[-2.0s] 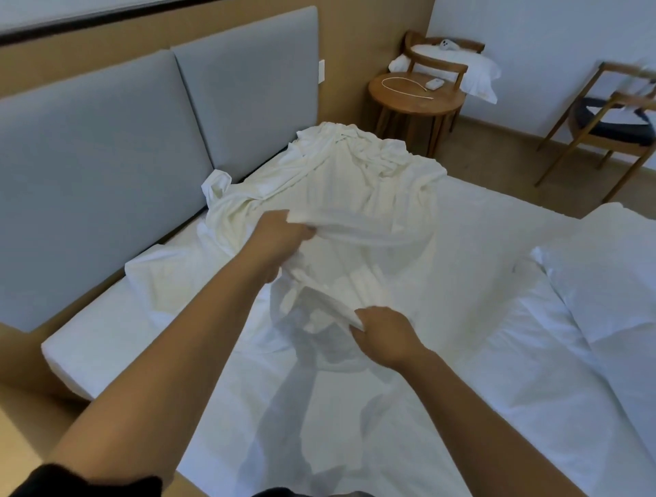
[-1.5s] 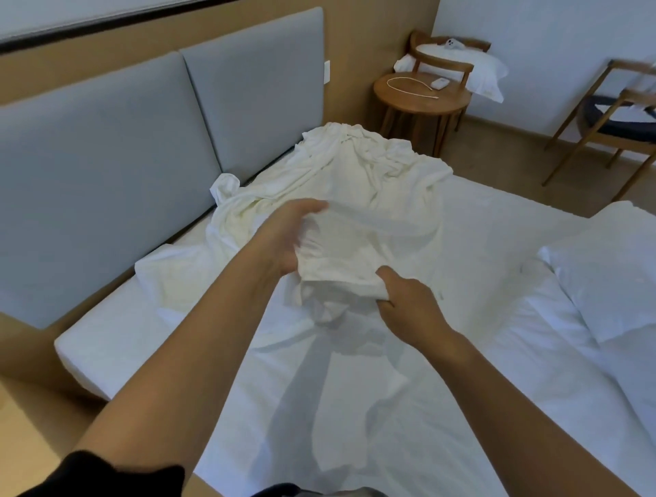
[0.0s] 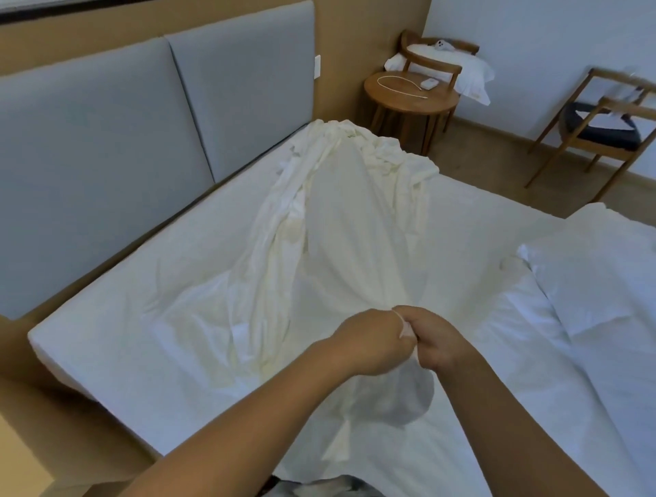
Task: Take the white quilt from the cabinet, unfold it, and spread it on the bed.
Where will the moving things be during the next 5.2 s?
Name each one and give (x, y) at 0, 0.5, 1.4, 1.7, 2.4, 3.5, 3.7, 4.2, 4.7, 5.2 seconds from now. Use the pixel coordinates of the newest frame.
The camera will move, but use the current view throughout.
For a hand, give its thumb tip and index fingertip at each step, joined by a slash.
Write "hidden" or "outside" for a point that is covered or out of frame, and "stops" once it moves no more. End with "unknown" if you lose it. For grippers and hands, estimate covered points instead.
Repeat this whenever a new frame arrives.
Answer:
cream-white duvet cover: (328, 261) (329, 255) (332, 260) (339, 266) (333, 259) (342, 238) (343, 257) (335, 272) stops
left hand: (410, 330)/(395, 348) (355, 261)/(364, 295) (376, 292)/(353, 295) (363, 303)/(359, 317) (357, 294)/(350, 327) (377, 259)/(383, 261) (368, 278)/(375, 286) (397, 303)/(373, 325) (409, 336)/(378, 358) (366, 296)/(367, 315)
right hand: (381, 318)/(376, 319) (387, 280)/(375, 274) (400, 287)/(383, 293) (349, 324)/(343, 321) (375, 296)/(357, 303) (341, 344)/(350, 318) (367, 325)/(360, 313) (384, 333)/(353, 327) (401, 303)/(368, 310) (365, 330)/(354, 317)

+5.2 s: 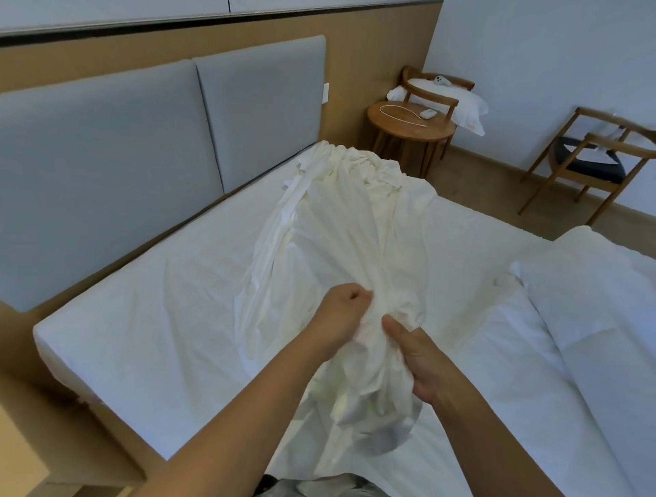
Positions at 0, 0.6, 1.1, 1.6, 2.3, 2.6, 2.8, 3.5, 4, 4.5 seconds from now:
left hand: (372, 289)/(372, 305) (362, 300)/(362, 325) (384, 308)/(363, 328) (348, 299)/(342, 337) (374, 287)/(352, 303) (372, 276)/(353, 295) (362, 276)/(344, 296) (355, 279)/(365, 286) (317, 275)/(303, 296) (370, 327)/(350, 344)
right hand: (372, 314)/(360, 309) (384, 311)/(357, 316) (385, 316)/(365, 313) (379, 330)/(356, 316) (381, 323)/(359, 306) (368, 311)/(350, 300) (347, 335)/(338, 315) (352, 325)/(348, 307) (367, 318)/(357, 316) (366, 330)/(340, 331)

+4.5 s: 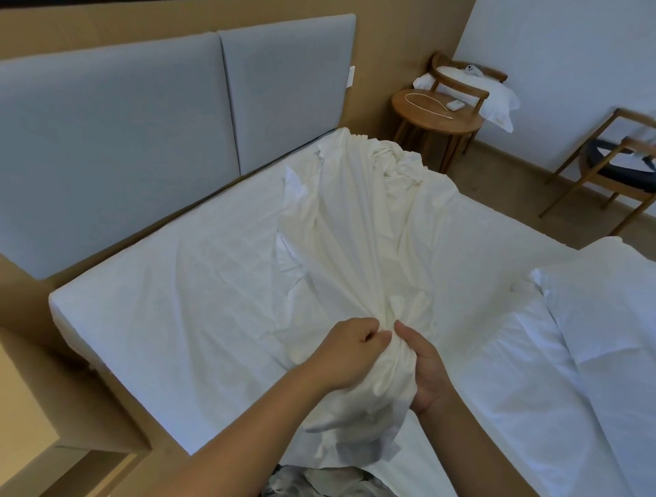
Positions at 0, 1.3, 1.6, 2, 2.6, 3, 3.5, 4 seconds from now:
cream-white duvet cover: (364, 261) (356, 279) (352, 286) (356, 282) (353, 296) (341, 301) (341, 309) (363, 306)
left hand: (388, 329)/(366, 345) (332, 338)/(319, 350) (349, 324)/(334, 344) (342, 293)/(342, 309) (321, 368)/(311, 382) (295, 393)/(319, 395) (297, 430)/(284, 456) (356, 351)/(344, 365)
right hand: (386, 333)/(356, 330) (358, 380)/(347, 371) (342, 392)/(333, 383) (356, 380)/(348, 358) (419, 393)/(394, 372) (342, 389)/(327, 385) (355, 389)/(349, 390) (359, 412)/(348, 397)

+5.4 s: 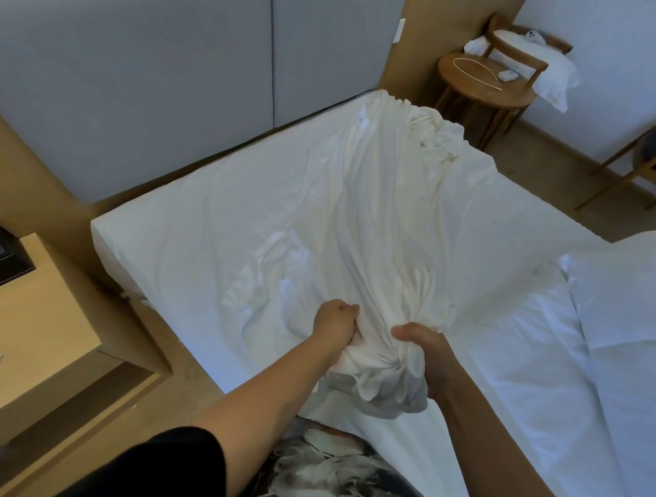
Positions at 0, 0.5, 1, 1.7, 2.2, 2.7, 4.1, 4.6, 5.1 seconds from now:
cream-white duvet cover: (379, 246) (377, 244) (374, 244) (377, 236) (382, 234) (381, 238) (379, 230) (381, 236) (377, 237)
left hand: (355, 305)/(355, 319) (389, 282)/(388, 297) (370, 279)/(357, 298) (341, 277)/(331, 296) (358, 252)/(353, 271) (374, 301)/(362, 312) (402, 279)/(406, 288) (380, 296)/(383, 312) (390, 305)/(395, 283)
right hand: (391, 336)/(373, 317) (399, 328)/(372, 301) (387, 345)/(365, 318) (377, 319)/(361, 309) (377, 349)/(353, 336) (396, 312)/(387, 309) (371, 305)/(362, 300) (370, 311)/(369, 302) (362, 345)/(352, 335)

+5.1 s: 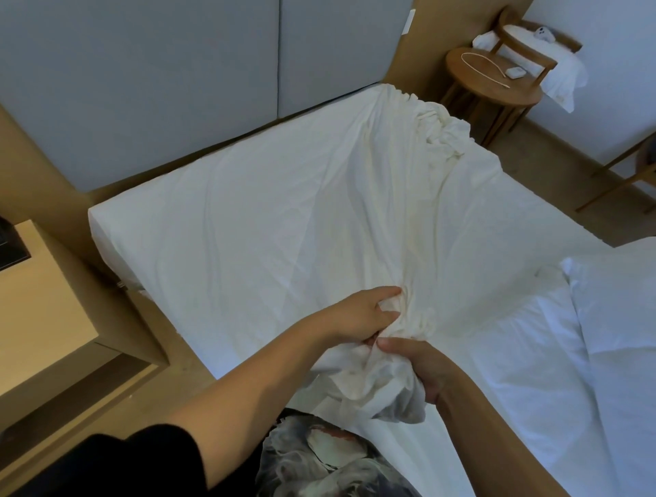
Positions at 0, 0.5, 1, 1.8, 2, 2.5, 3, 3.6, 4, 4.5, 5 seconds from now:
cream-white duvet cover: (387, 238) (388, 236) (386, 239) (389, 233) (389, 234) (380, 234) (373, 237) (363, 250) (381, 247) (368, 232) (359, 231)
left hand: (398, 308)/(403, 285) (345, 305)/(349, 314) (339, 317)/(341, 329) (384, 263)/(364, 283) (384, 279)/(361, 296) (376, 322)/(379, 332) (301, 313)/(304, 313) (264, 391)/(252, 390) (346, 321)/(335, 336) (359, 300)/(365, 307) (324, 304)/(311, 314)
right hand: (371, 350)/(359, 338) (369, 336)/(361, 312) (354, 341)/(357, 332) (368, 337)/(356, 312) (370, 326)/(355, 313) (365, 317)/(353, 321) (354, 345)/(350, 343) (333, 367)/(327, 368) (341, 381)/(330, 369) (342, 337)/(336, 333) (336, 353)/(330, 343)

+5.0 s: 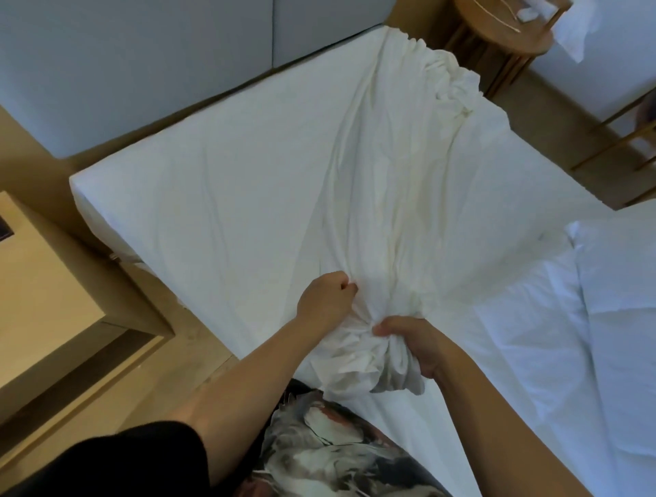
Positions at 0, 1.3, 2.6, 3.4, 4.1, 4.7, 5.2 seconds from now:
cream-white duvet cover: (390, 205) (394, 210) (434, 207) (548, 378) (545, 447) (597, 424) (439, 162)
white padded quilt: (574, 338) (574, 338) (574, 338) (574, 338) outside outside (531, 378)
left hand: (350, 281)/(340, 293) (357, 310)/(335, 288) (441, 321)/(426, 320) outside outside outside (355, 198)/(352, 181)
right hand: (371, 333)/(360, 322) (363, 318)/(348, 319) (393, 331)/(399, 326) outside outside outside (348, 337)/(338, 318)

